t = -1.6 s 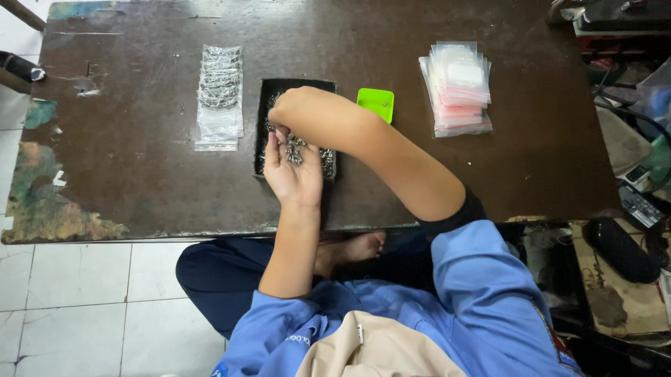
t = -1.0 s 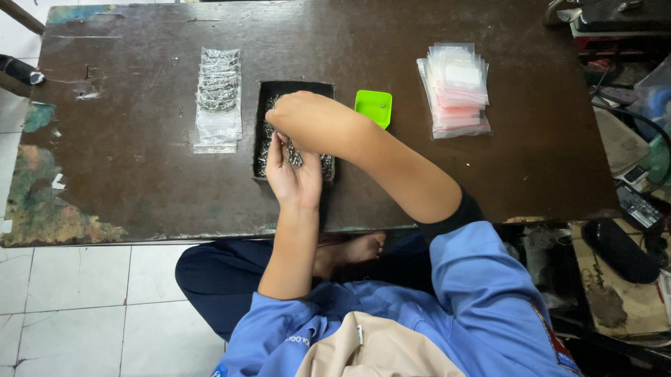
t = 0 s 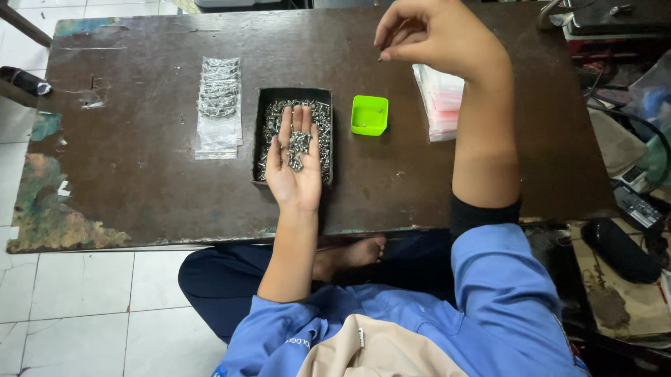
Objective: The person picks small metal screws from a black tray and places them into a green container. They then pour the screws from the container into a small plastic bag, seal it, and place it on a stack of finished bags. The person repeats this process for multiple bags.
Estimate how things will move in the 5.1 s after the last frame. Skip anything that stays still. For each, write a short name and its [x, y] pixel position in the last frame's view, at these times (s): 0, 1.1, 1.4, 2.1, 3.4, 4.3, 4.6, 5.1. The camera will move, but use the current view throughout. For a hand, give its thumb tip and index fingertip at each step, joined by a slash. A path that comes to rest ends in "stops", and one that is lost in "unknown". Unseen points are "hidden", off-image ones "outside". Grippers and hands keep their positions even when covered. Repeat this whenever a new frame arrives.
handful of small metal screws: [298, 149] [300, 148] [301, 147] [294, 162] [297, 150] stops
left hand: [276, 138]/[289, 111] [277, 136]/[290, 110] [279, 136]/[288, 107] [265, 127]/[280, 109] [277, 137]/[286, 123] [275, 131]/[286, 115] [282, 134]/[290, 109] [283, 135]/[291, 108]
right hand: [383, 58]/[382, 45] [380, 73]/[372, 67] [370, 67]/[373, 62] [288, 135]/[282, 131] [299, 138]/[294, 136] [304, 129]/[287, 128] [304, 127]/[296, 126] [385, 73]/[376, 82]

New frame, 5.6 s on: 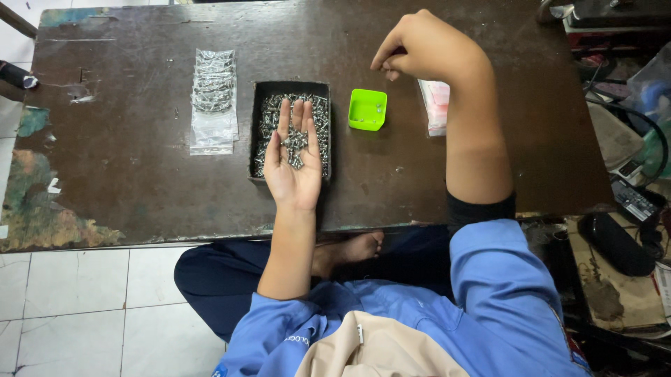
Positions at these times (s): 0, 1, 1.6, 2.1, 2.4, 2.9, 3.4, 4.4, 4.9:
left hand: [278, 131]/[286, 104] [277, 131]/[285, 104] [277, 131]/[284, 104] [277, 132]/[285, 105] [276, 133]/[282, 104] [268, 130]/[277, 109] [273, 131]/[281, 126] [274, 132]/[288, 106] [273, 133]/[287, 107]
right hand: [398, 62]/[376, 74] [393, 69]/[366, 84] [398, 69]/[362, 85] [390, 75]/[353, 79] [327, 96]/[301, 91] [292, 136]/[281, 138] [288, 134]/[287, 137] [411, 85]/[397, 95] [396, 63]/[380, 70]

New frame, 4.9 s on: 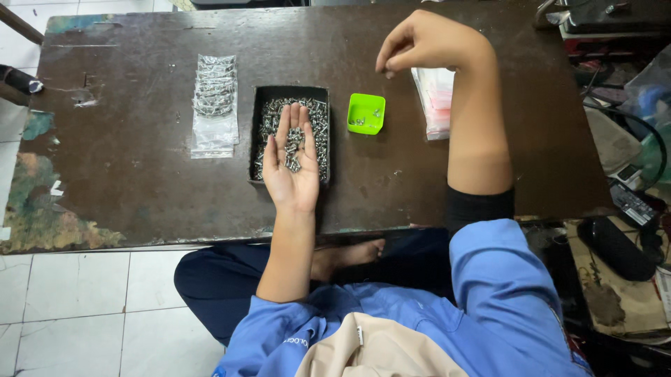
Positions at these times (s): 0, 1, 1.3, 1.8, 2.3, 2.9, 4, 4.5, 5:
right hand: [394, 67]/[378, 74] [387, 94]/[373, 98] [385, 88]/[375, 95] [383, 77]/[366, 82] [384, 80]/[369, 85] [384, 76]/[370, 82] [367, 85]/[359, 88] [348, 123]/[341, 112] [367, 103]/[365, 98]

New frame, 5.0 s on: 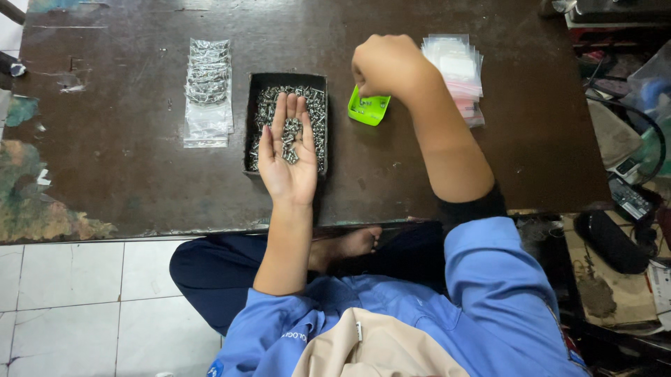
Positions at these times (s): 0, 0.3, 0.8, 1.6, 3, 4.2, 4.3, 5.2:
right hand: [367, 93]/[365, 87] [369, 93]/[373, 80] [304, 125]/[278, 114] [296, 134]/[294, 133] [383, 79]/[376, 82] [387, 78]/[380, 85] [387, 75]/[377, 84] [353, 76]/[353, 72]

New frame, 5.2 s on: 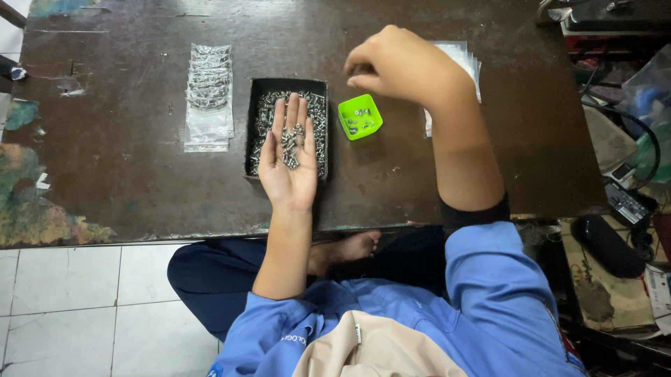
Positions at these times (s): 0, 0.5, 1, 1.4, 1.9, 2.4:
left hand: [272, 132]/[281, 103] [256, 141]/[261, 113] [260, 135]/[266, 117] [269, 133]/[277, 117] [273, 132]/[279, 102] [272, 132]/[280, 102]
right hand: [354, 82]/[353, 78] [298, 137]/[274, 131] [288, 141]/[282, 136] [287, 141]/[285, 137] [332, 100]/[321, 98] [386, 84]/[365, 89]

